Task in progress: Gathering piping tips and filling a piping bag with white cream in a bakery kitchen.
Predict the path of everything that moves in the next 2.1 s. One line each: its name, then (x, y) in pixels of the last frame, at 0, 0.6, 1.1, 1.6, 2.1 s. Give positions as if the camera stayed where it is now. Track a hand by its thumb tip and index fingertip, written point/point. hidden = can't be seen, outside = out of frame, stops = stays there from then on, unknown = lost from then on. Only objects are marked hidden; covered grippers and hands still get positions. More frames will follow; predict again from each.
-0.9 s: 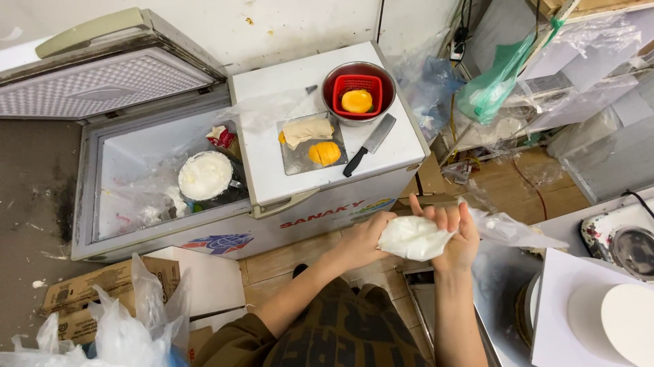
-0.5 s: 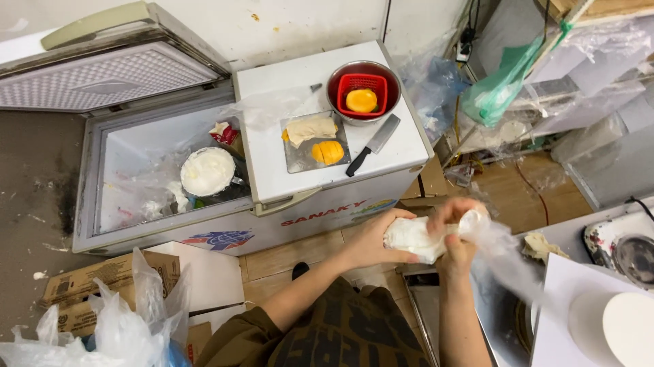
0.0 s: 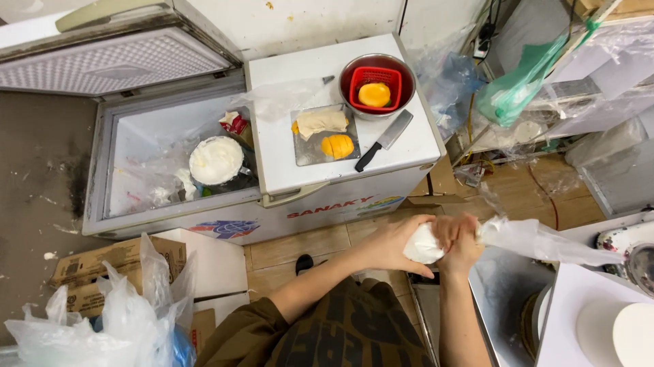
cream-filled piping bag: (450, 239) (446, 209) (420, 197) (355, 144) (326, 100)
clear piping bag with metal tip: (282, 97) (282, 97) (282, 97) (317, 84) (306, 92)
left hand: (430, 277)/(431, 217) (356, 177)/(353, 159) (290, 113)/(292, 98) (317, 101)/(323, 74) (301, 137)/(294, 116)
right hand: (477, 217)/(460, 237) (473, 185)/(459, 200) (438, 188)/(421, 192) (363, 148)/(357, 144) (325, 113)/(321, 104)

